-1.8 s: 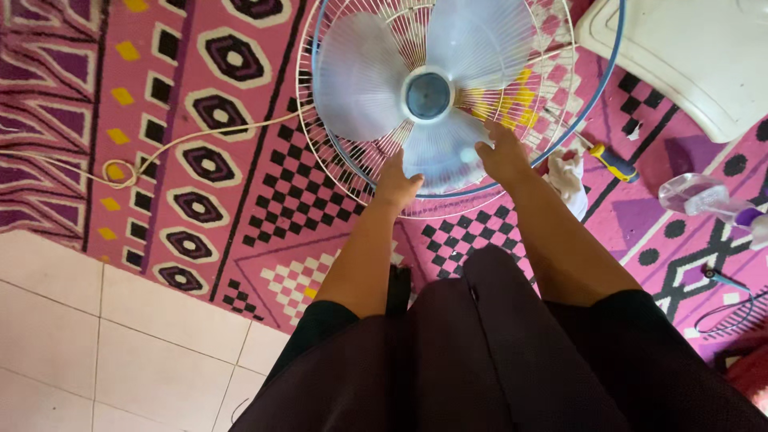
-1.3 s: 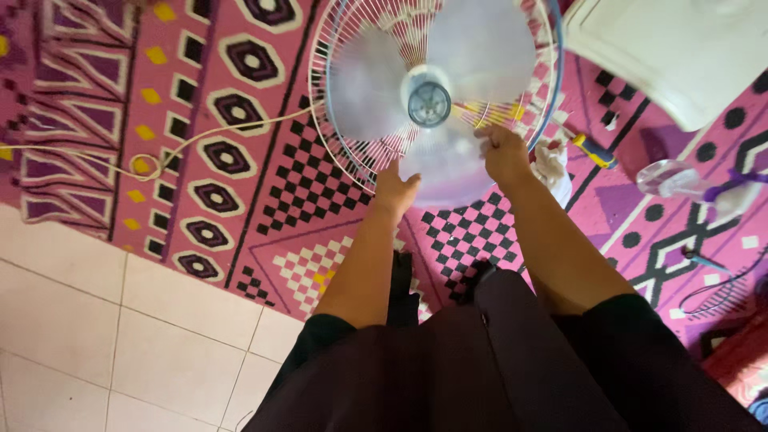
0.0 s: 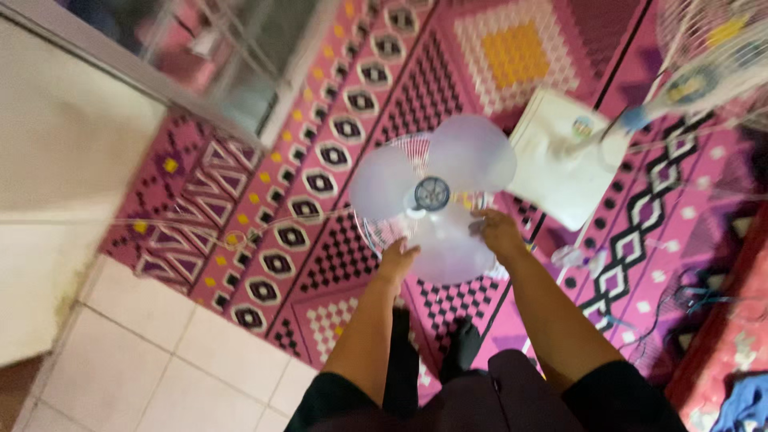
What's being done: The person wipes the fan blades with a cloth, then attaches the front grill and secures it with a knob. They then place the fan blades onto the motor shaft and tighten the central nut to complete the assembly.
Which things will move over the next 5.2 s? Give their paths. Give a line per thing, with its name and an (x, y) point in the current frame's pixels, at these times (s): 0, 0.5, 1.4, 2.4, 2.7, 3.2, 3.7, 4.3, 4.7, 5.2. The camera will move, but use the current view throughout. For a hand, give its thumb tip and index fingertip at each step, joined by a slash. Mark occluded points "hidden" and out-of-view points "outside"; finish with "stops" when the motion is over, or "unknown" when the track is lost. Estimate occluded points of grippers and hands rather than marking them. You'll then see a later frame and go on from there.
translucent blue three-blade fan propeller: (432, 193) (455, 109) outside outside outside outside outside outside outside outside
left hand: (419, 248)/(405, 237) (417, 186)/(408, 160) (621, 26)/outside outside outside outside outside outside outside outside
right hand: (484, 231)/(472, 217) (554, 175)/(540, 148) (740, 164)/outside outside outside outside outside outside outside outside

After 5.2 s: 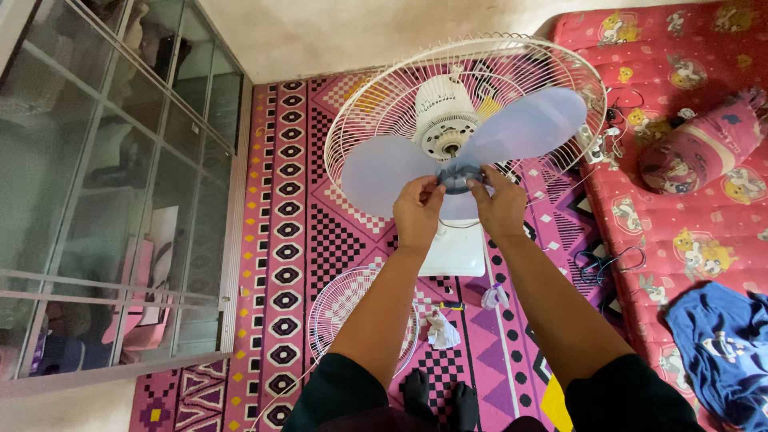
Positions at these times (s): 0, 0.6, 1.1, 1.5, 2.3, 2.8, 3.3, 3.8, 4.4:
translucent blue three-blade fan propeller: (458, 176) (456, 170) (458, 170) (458, 172) (470, 104) stops
small round cream plastic nut: (376, 333) (376, 333) (376, 333) (376, 333) (376, 333) (376, 333) (376, 333) (371, 344) (355, 323)
left hand: (443, 189)/(435, 181) (434, 181)/(427, 172) (435, 181)/(427, 172) (430, 184)/(427, 172) (401, 245)/(401, 227) (379, 362)/(374, 334) (378, 375)/(377, 353) (382, 379)/(379, 356) (382, 360)/(378, 337)
right hand: (470, 182)/(481, 168) (468, 178)/(472, 161) (468, 179)/(474, 161) (472, 185)/(477, 165) (454, 244)/(451, 214) (426, 338)/(417, 319) (407, 354)/(399, 346) (405, 358)/(400, 355) (395, 336)/(391, 313)

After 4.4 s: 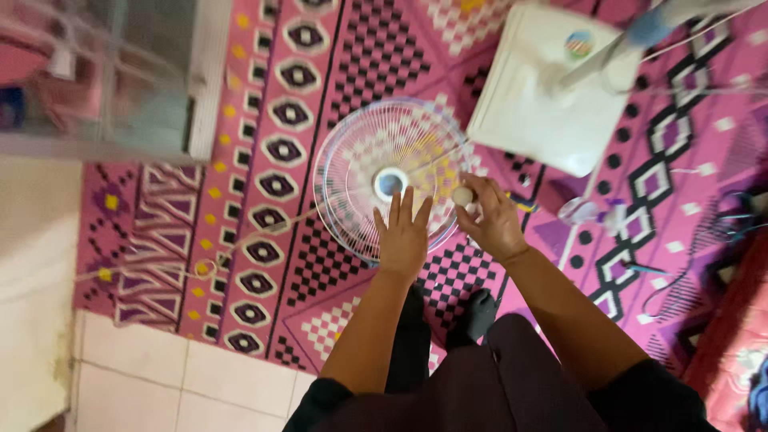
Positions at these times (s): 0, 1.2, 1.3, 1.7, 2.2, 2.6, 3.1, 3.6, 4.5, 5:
left hand: (422, 227)/(427, 197) outside outside unknown

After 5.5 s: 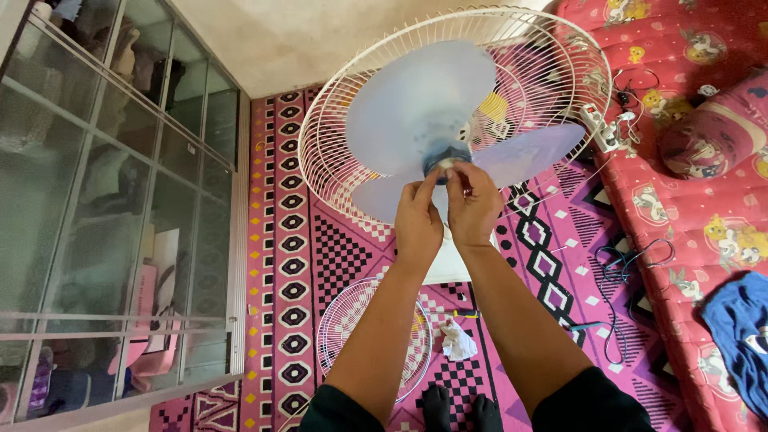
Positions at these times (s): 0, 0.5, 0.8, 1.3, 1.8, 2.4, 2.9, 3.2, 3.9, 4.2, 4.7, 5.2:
right hand: (452, 172)/(457, 166) (449, 174)/(452, 168) (441, 180)/(451, 169) (442, 182)/(448, 166) (455, 189)/(456, 169) (456, 193)/(447, 167) (453, 190)/(451, 165) (452, 192)/(457, 169) (454, 194)/(452, 169) (453, 195)/(455, 169) (446, 196)/(451, 169) (443, 196)/(446, 164)

